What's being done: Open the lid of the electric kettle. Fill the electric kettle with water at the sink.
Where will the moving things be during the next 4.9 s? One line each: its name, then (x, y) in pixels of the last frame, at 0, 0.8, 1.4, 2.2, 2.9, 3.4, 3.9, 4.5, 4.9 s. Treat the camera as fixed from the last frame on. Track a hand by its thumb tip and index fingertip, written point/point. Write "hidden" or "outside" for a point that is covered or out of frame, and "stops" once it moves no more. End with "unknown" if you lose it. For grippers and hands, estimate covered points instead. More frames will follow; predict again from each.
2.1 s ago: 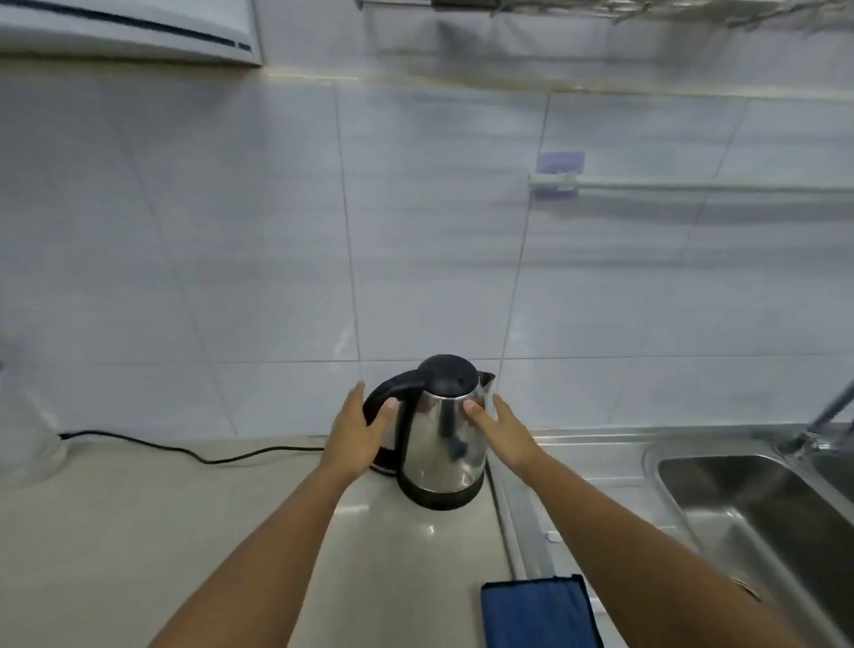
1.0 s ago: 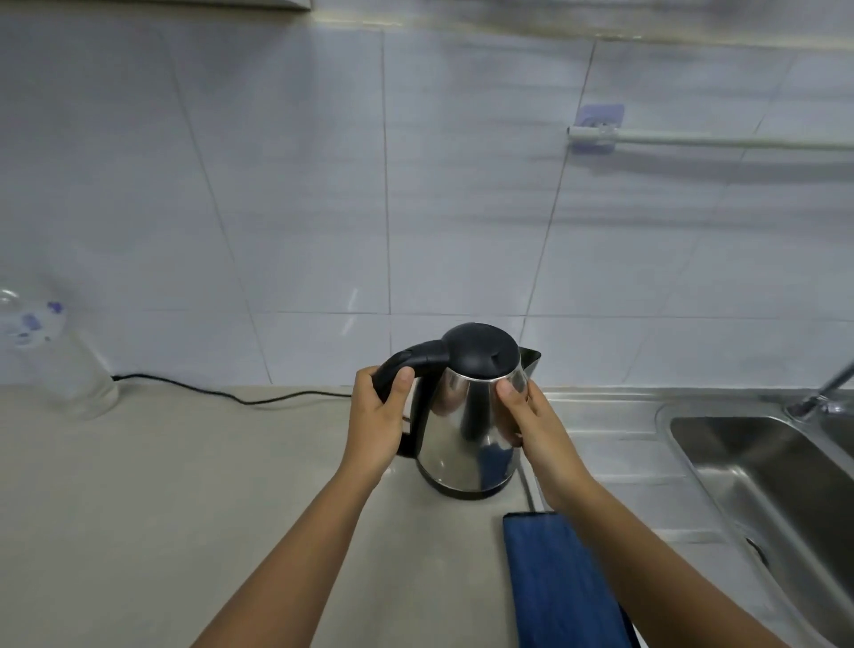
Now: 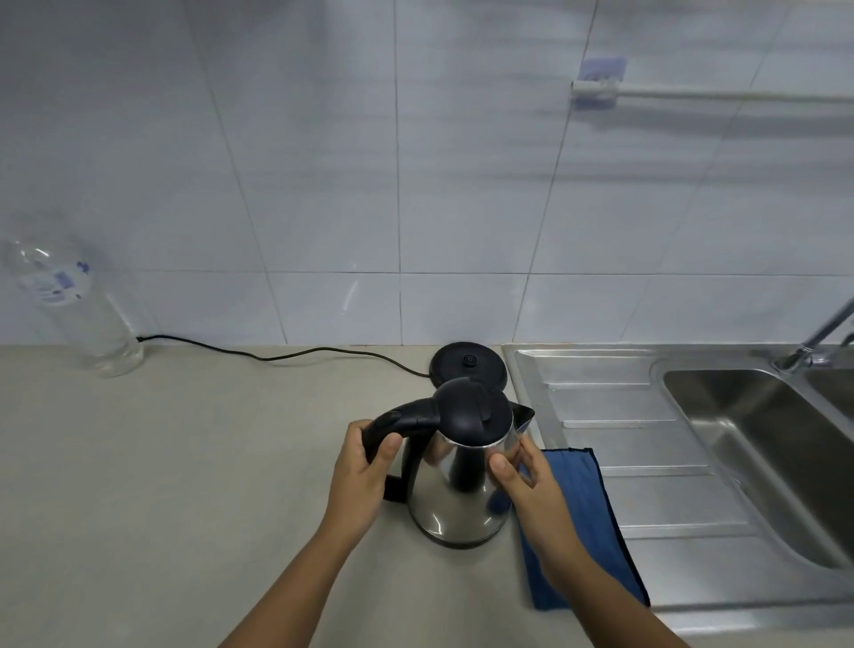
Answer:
stainless steel electric kettle: (462, 464) (466, 466) (466, 465) (465, 467) (473, 470) (468, 471) (466, 465) (464, 448) (568, 373)
left hand: (396, 433)/(388, 427) (504, 413)/(477, 360) (487, 398)/(489, 365) (499, 420)/(486, 361) (473, 394)/(455, 333) (404, 416)/(340, 368) (403, 448)/(328, 408) (398, 409)/(385, 415) (500, 327)/(486, 335)
right hand: (491, 458)/(506, 431) (472, 493)/(494, 426) (468, 492)/(494, 423) (472, 480)/(519, 414) (480, 486)/(530, 432) (474, 485)/(529, 435) (489, 500)/(538, 444) (477, 466)/(510, 419) (575, 387)/(600, 362)

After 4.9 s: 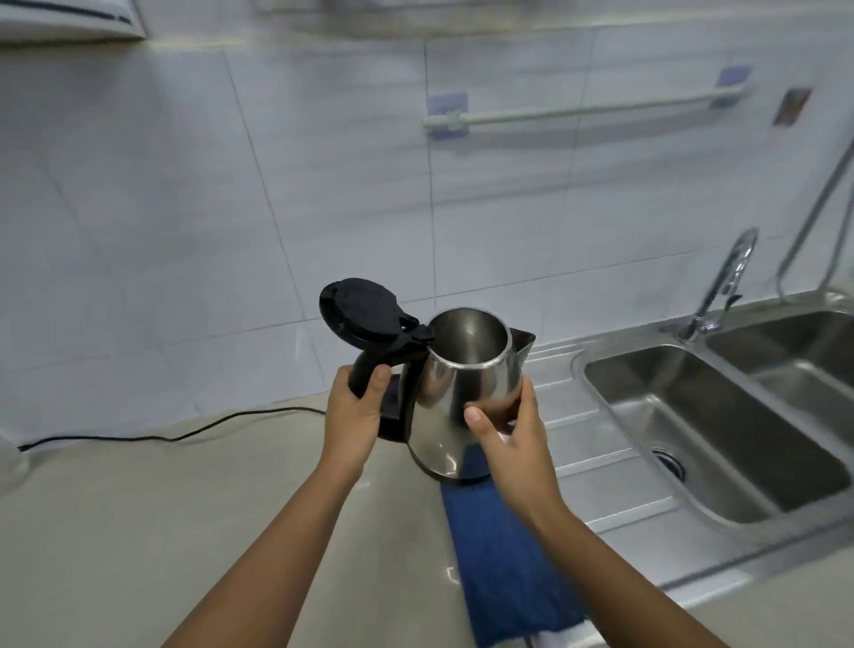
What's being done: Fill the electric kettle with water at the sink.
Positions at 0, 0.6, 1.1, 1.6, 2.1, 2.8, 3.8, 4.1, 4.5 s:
stainless steel electric kettle: (460, 395) (715, 383) (737, 373) (713, 357) (719, 351) (719, 356) (708, 347) (705, 348) (707, 355)
chrome faucet lever: (729, 305) (729, 305) (729, 305) (729, 305) (736, 304) (744, 310) stops
left hand: (386, 363)/(380, 372) (659, 338)/(633, 344) (686, 330)/(670, 344) (667, 319)/(651, 332) (674, 314)/(656, 322) (672, 316)/(651, 336) (681, 301)/(654, 323) (676, 301)/(649, 324) (667, 310)/(651, 331)
right hand: (463, 410)/(492, 378) (734, 383)/(761, 357) (768, 384)/(766, 367) (755, 316)/(758, 297) (742, 312)/(742, 287) (758, 328)/(749, 307) (708, 360)/(719, 335) (707, 358)/(712, 337) (714, 360)/(717, 340)

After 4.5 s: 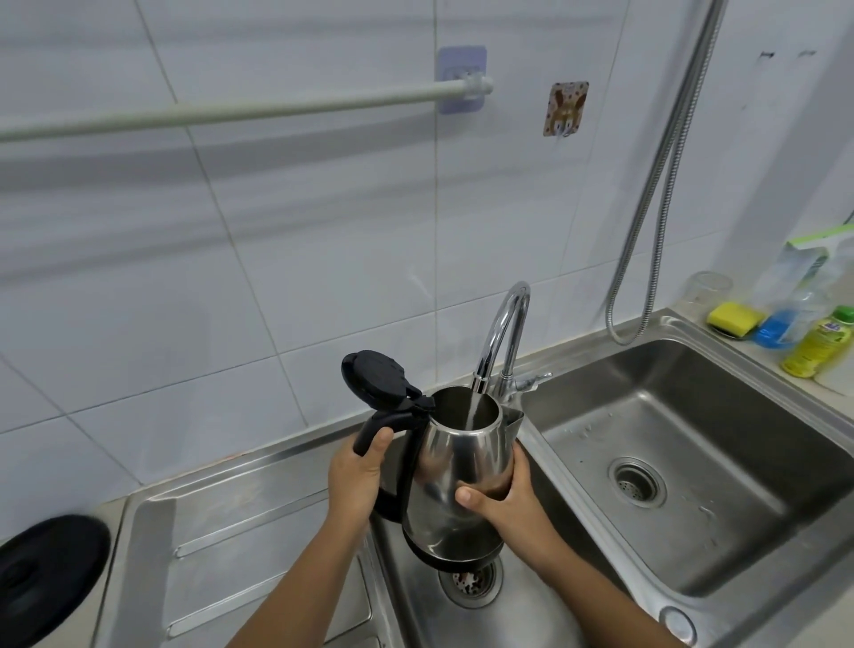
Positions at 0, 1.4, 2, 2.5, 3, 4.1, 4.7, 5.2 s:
left hand: (388, 425)/(390, 441) (405, 418)/(400, 437) (398, 416)/(400, 426) (398, 414)/(398, 424) (394, 417)/(394, 426) (394, 418)/(396, 426) (403, 417)/(402, 433) (404, 420)/(402, 434)
right hand: (450, 499)/(493, 432) (457, 491)/(494, 432) (457, 485)/(494, 425) (454, 484)/(492, 424) (451, 483)/(488, 423) (454, 485)/(489, 428) stops

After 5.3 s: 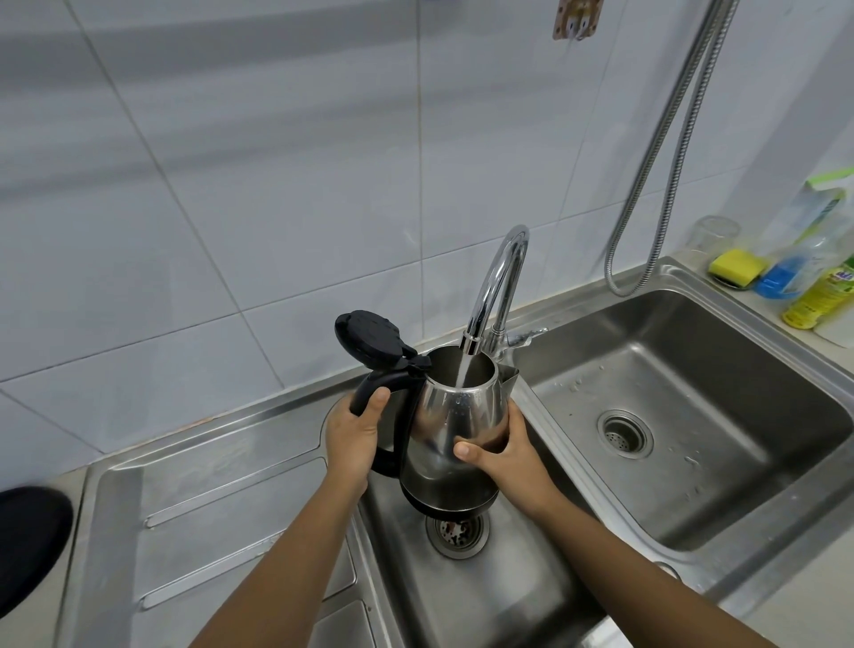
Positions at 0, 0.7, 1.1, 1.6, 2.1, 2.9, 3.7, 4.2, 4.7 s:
stainless steel electric kettle: (452, 433) (446, 435) (437, 437) (434, 440) (438, 440) (449, 436) (453, 437) (452, 436) (433, 439)
left hand: (384, 386)/(385, 397) (377, 384)/(379, 396) (363, 389)/(366, 399) (363, 391)/(364, 408) (368, 393)/(370, 404) (380, 389)/(378, 402) (388, 391)/(386, 404) (389, 394)/(383, 401) (364, 398)/(363, 405)
right hand: (446, 453)/(486, 389) (441, 456)/(482, 392) (431, 457)/(474, 395) (427, 460)/(468, 396) (435, 460)/(473, 397) (443, 456)/(482, 395) (452, 459)/(486, 398) (448, 462)/(485, 397) (519, 335)/(554, 321)

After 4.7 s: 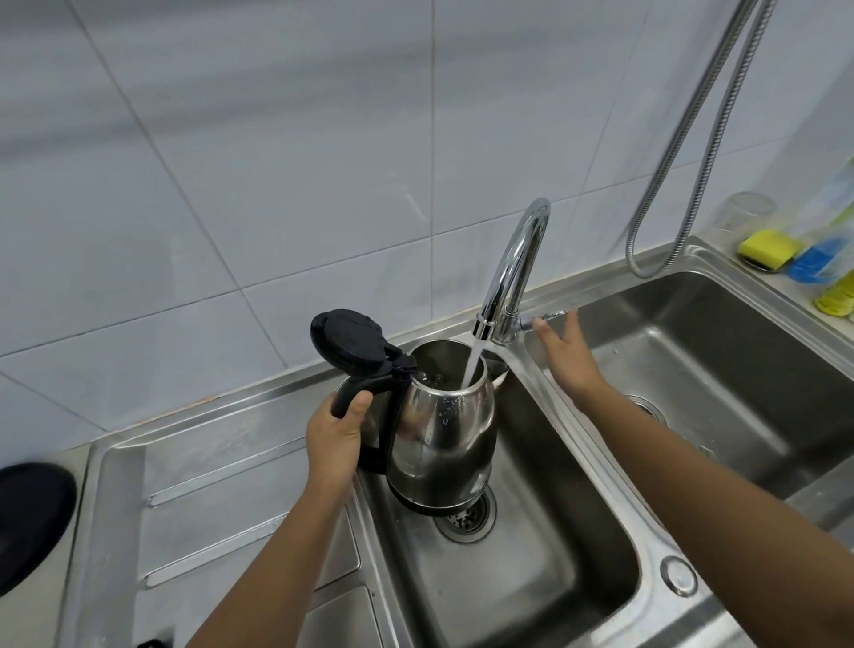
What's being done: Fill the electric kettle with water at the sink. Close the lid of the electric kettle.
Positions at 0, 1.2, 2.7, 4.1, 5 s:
stainless steel electric kettle: (442, 426) (445, 469) outside outside outside
left hand: (369, 383)/(368, 389) (345, 414)/(344, 435) outside unknown
right hand: (534, 317)/(572, 303) (447, 498)/(500, 390) outside outside outside

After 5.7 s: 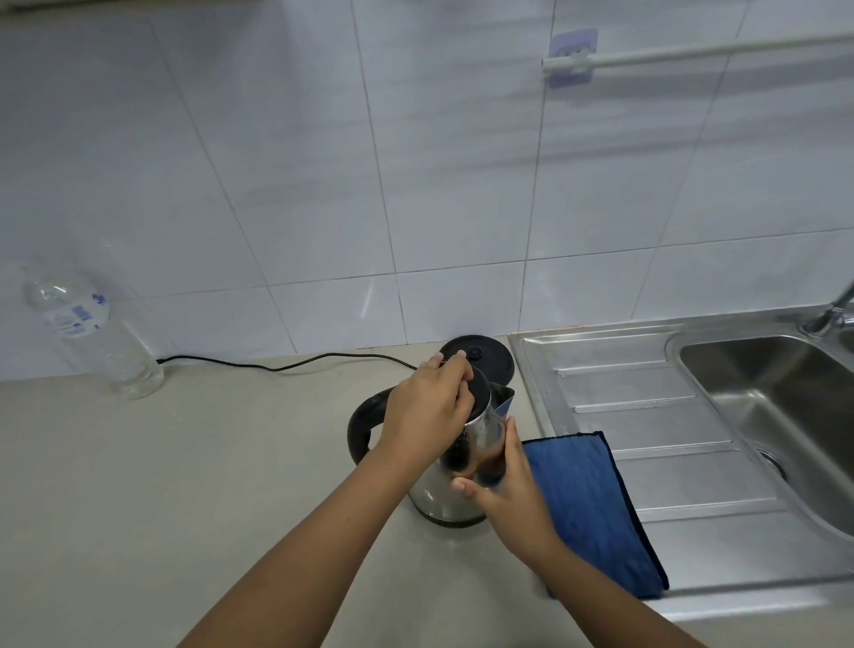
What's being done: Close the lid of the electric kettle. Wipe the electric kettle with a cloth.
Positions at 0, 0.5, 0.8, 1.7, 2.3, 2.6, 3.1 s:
stainless steel electric kettle: (454, 445) (454, 447) (453, 446) (477, 446) (475, 448) (463, 446) (457, 446)
blue cloth with black trim: (590, 509) (590, 509) (587, 514) (533, 437) (525, 441) (502, 467) (480, 495)
left hand: (461, 382)/(462, 377) (468, 379)/(466, 375) (428, 362)/(430, 362) (397, 407)/(415, 444) (398, 407)/(414, 449) (400, 406)/(413, 444) (401, 413)/(414, 453)
right hand: (447, 481)/(506, 413) (448, 483)/(503, 414) (503, 506)/(550, 447) (523, 424)/(532, 397) (538, 412)/(523, 419) (464, 465)/(523, 439) (474, 487)/(527, 467)

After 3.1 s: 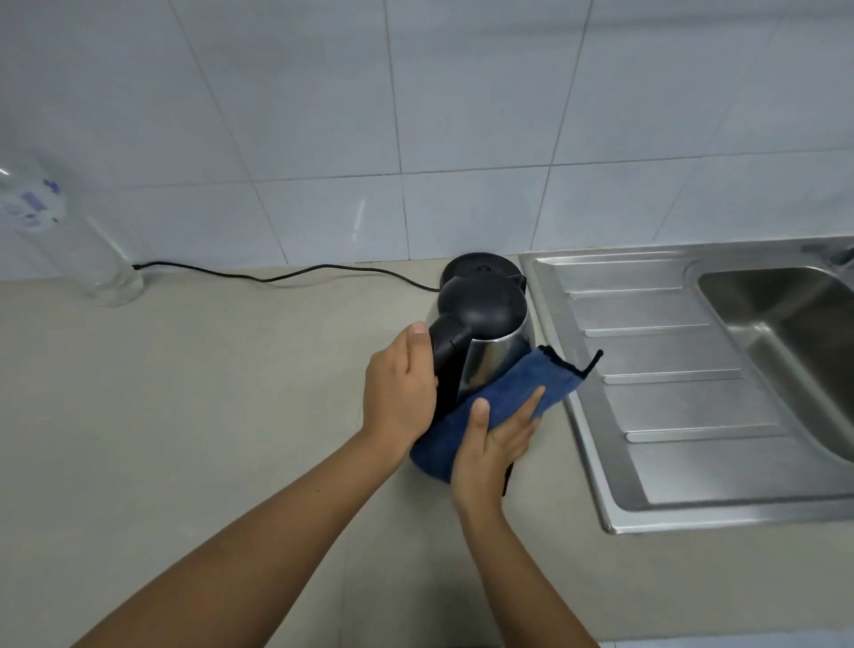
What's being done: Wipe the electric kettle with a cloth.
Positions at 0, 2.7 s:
blue cloth with black trim: (496, 412) (528, 415)
left hand: (414, 324)/(428, 366) (405, 293)/(410, 326)
right hand: (492, 402)/(541, 386) (556, 366)/(539, 377)

